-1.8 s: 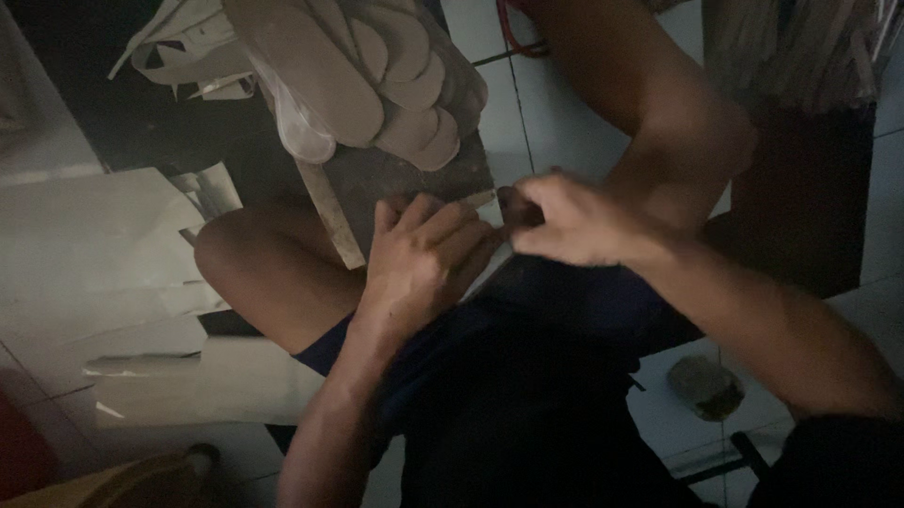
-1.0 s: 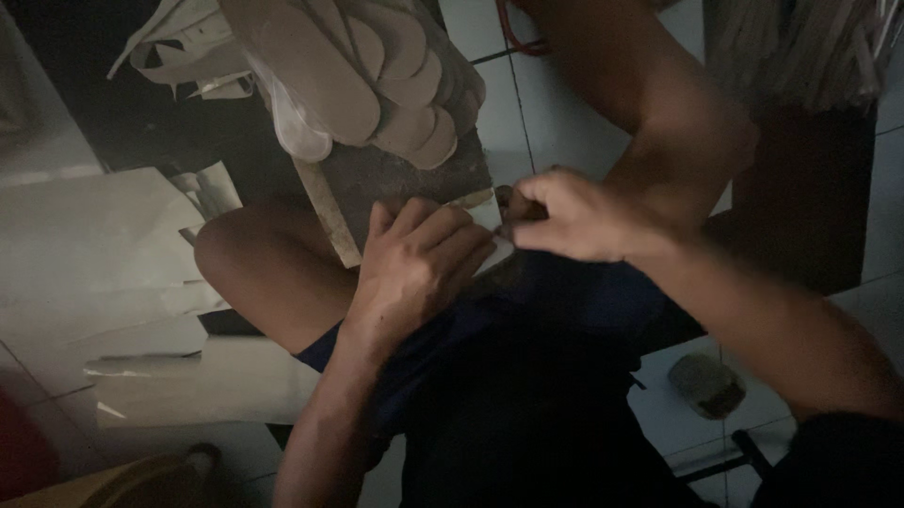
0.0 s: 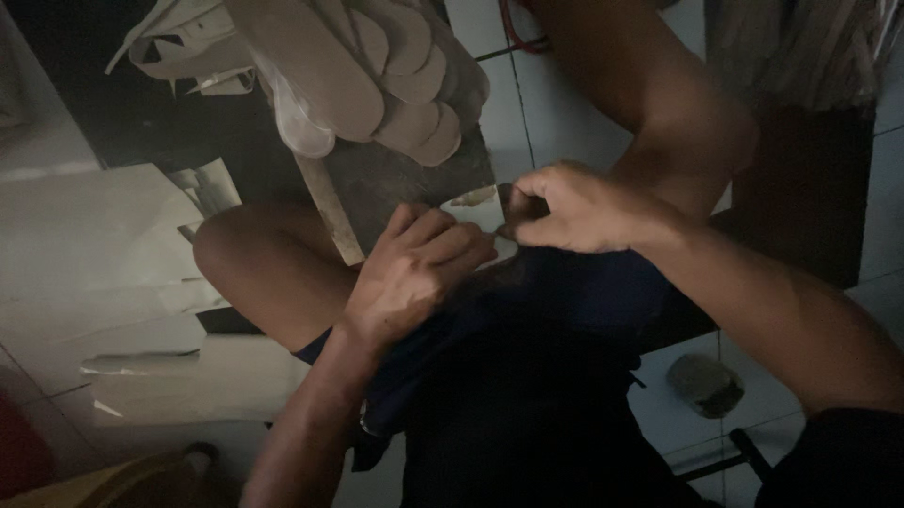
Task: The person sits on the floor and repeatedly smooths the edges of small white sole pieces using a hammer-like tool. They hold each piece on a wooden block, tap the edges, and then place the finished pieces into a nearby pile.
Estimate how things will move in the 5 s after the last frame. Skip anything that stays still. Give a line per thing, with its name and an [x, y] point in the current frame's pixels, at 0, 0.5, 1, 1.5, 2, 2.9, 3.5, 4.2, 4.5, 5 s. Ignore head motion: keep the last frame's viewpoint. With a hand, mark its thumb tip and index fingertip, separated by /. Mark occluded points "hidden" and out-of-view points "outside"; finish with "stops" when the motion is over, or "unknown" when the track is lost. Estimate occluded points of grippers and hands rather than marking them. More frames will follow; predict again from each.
small oval tan and white sole piece: [494, 250] [490, 247] [487, 248] [487, 247] [484, 233] [495, 232] [496, 234] [491, 230] [492, 228] [477, 222]
metal cobbler's hammer: hidden hidden hidden [559, 204] [657, 278] [541, 252] [553, 225] [565, 237] [570, 249] [567, 254]
left hand: [469, 261]/[492, 249] [472, 264]/[477, 246] [483, 250]/[469, 234] [472, 266]/[476, 244] [476, 269]/[472, 250] [485, 289]/[474, 254] [487, 289]/[483, 253] [485, 273]/[483, 241] [484, 276]/[482, 237] [506, 258]/[472, 226]
right hand: [514, 236]/[521, 228] [511, 184]/[511, 178] [491, 212]/[476, 205] [546, 210]/[544, 190] [626, 270]/[621, 215] [522, 267]/[508, 234] [535, 246]/[536, 240] [542, 235]/[532, 215] [541, 245]/[540, 195] [533, 252]/[530, 217]

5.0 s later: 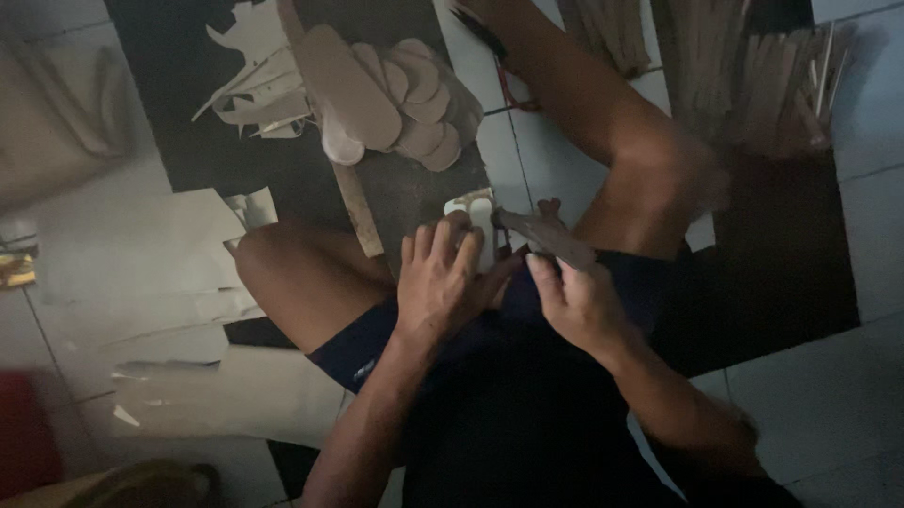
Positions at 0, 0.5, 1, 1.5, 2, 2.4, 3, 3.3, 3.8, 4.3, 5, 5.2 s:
small oval tan and white sole piece: [482, 237] [519, 257] [694, 251] [701, 210] hidden hidden hidden hidden hidden hidden hidden hidden
metal cobbler's hammer: [554, 251] [621, 338] [616, 357] stops
small oval tan and white sole piece: [349, 89] [349, 89] hidden hidden hidden [331, 94] [467, 250] [464, 252] [471, 255] [495, 246] [513, 234] [520, 231]
left hand: [506, 265]/[477, 236] [511, 268]/[502, 229] [489, 301]/[491, 264] [413, 237]/[410, 208] [358, 162]/[353, 112] [353, 162]/[380, 119] [481, 300]/[495, 267] [467, 270]/[457, 236] [464, 269]/[469, 245] [475, 269]/[490, 247] [494, 262]/[495, 245] [494, 252]/[505, 234]
right hand: [528, 256]/[525, 227] [597, 363]/[596, 331] [719, 264]/[712, 257] [684, 271]/[690, 276] [686, 262]/[700, 247] [627, 261]/[634, 236] [543, 257]/[539, 232] [499, 253]/[485, 223] [498, 247]/[489, 238] [516, 224]/[517, 210] [512, 219]/[512, 227] [522, 211]/[521, 219]

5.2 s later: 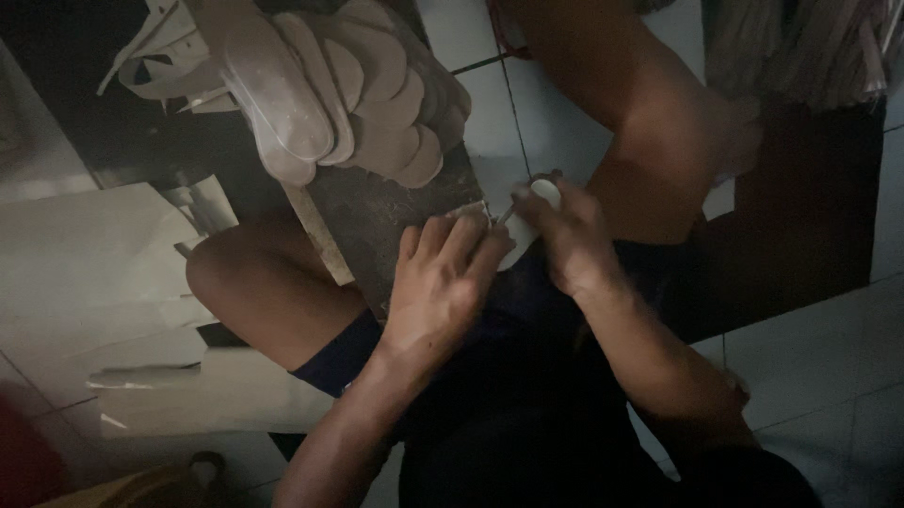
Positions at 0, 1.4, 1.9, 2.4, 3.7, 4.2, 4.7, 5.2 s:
small oval tan and white sole piece: [520, 230] [501, 259] [505, 262] [506, 262] [507, 268] [507, 273] [503, 276] [499, 278]
left hand: [488, 252]/[501, 233] [476, 260]/[466, 238] [478, 256]/[467, 239] [478, 255]/[465, 242] stops
right hand: [521, 192]/[520, 199] [505, 239]/[504, 235] [500, 240]/[503, 240] [500, 240]/[506, 240] [495, 235]/[501, 236] [501, 243]/[504, 241] [508, 244]/[512, 238] [506, 243]/[505, 233]

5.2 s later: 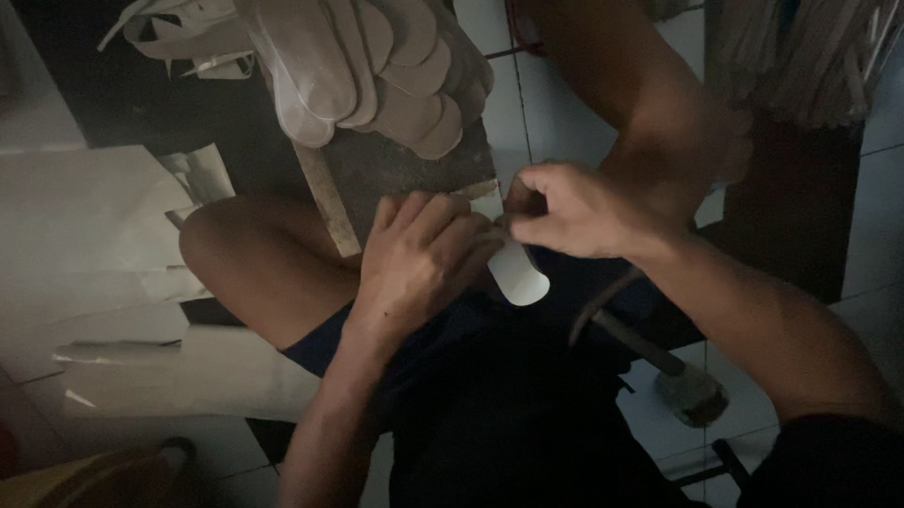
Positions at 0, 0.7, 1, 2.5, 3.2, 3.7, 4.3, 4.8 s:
small oval tan and white sole piece: [510, 260] [503, 263] [501, 265] [489, 268] [483, 267] [485, 265] [492, 256] [495, 253]
left hand: [493, 244]/[482, 225] [489, 240]/[478, 226] [492, 241]/[478, 227] [494, 238]/[482, 226] [492, 240]/[481, 231] [494, 247]/[487, 235] [475, 253]/[490, 234] [474, 261]/[493, 245]

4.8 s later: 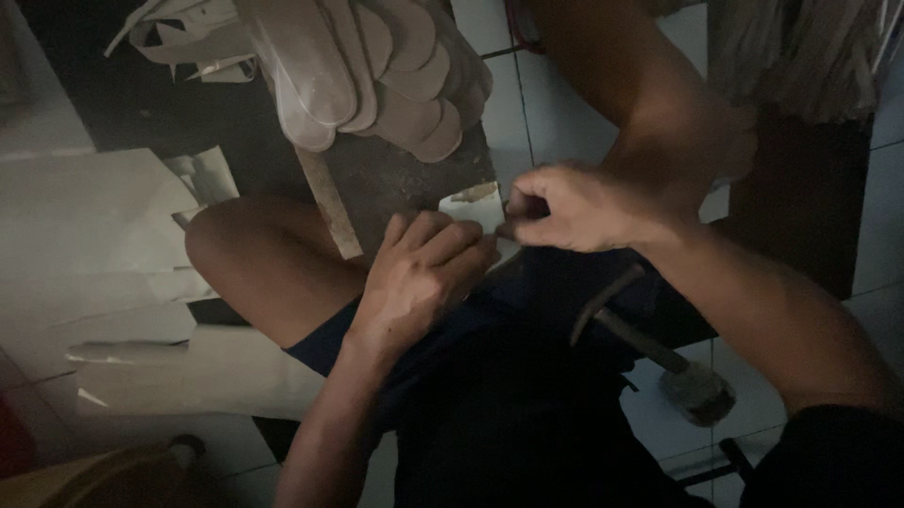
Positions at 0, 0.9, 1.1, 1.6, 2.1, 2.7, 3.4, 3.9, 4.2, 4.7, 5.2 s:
metal cobbler's hammer: [629, 333] [629, 333] [629, 333] [633, 327] [636, 322] [558, 254] [547, 252] [575, 241] [577, 254] [579, 251] [601, 301]
small oval tan and white sole piece: [494, 254] [504, 245] [505, 246] [521, 226] [500, 229] [485, 240] stops
left hand: [473, 263]/[491, 247] [491, 249]/[503, 227] [492, 255]/[505, 232] [501, 255]/[520, 230] [463, 265]/[478, 231] [471, 279]/[481, 255] [477, 272]/[483, 241] [483, 274]/[492, 231] [486, 272]/[497, 234] [486, 269]/[495, 230] [473, 287]/[486, 247]
right hand: [513, 234]/[521, 227] [509, 204]/[515, 208] [513, 201]/[519, 209] [523, 167]/[524, 177] [608, 340]/[627, 310] [551, 259]/[556, 229] [529, 254]/[535, 209] [551, 234]/[563, 181] [543, 245]/[557, 203] [545, 248]/[559, 223] [595, 290]/[600, 245]

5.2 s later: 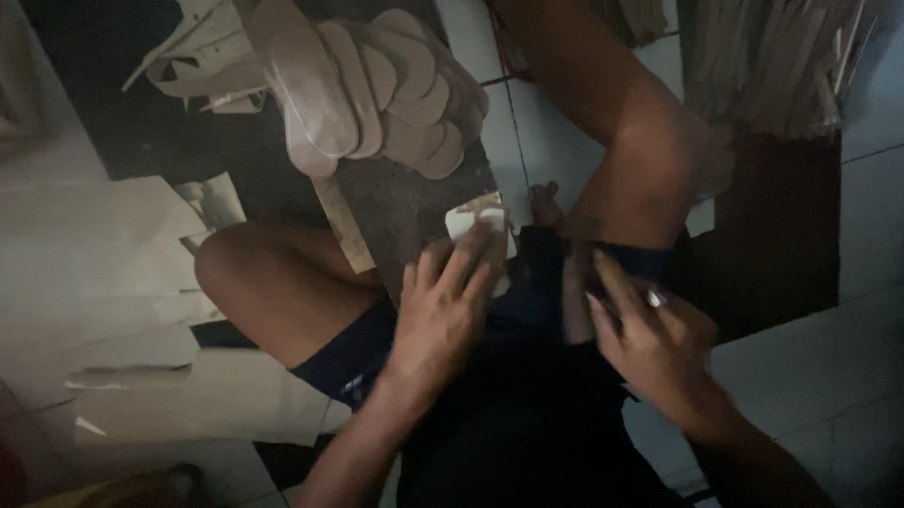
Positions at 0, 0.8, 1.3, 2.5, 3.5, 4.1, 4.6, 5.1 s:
metal cobbler's hammer: [600, 308] [620, 334] stops
small oval tan and white sole piece: [492, 251] [502, 245] [510, 248] [514, 249] [514, 254] [509, 257] stops
left hand: [476, 300]/[487, 260] [494, 247]/[486, 219] [495, 247]/[484, 225] [495, 241]/[479, 226] [498, 240]/[482, 230] [490, 243]/[478, 226] [491, 242]/[484, 231] [491, 245]/[482, 236]
right hand: [593, 299]/[596, 255] [517, 238]/[518, 224] [511, 238]/[515, 236] [506, 227]/[508, 229] [515, 237]/[513, 231] [511, 237]/[511, 230] [513, 234]/[508, 228] [493, 232]/[505, 233]

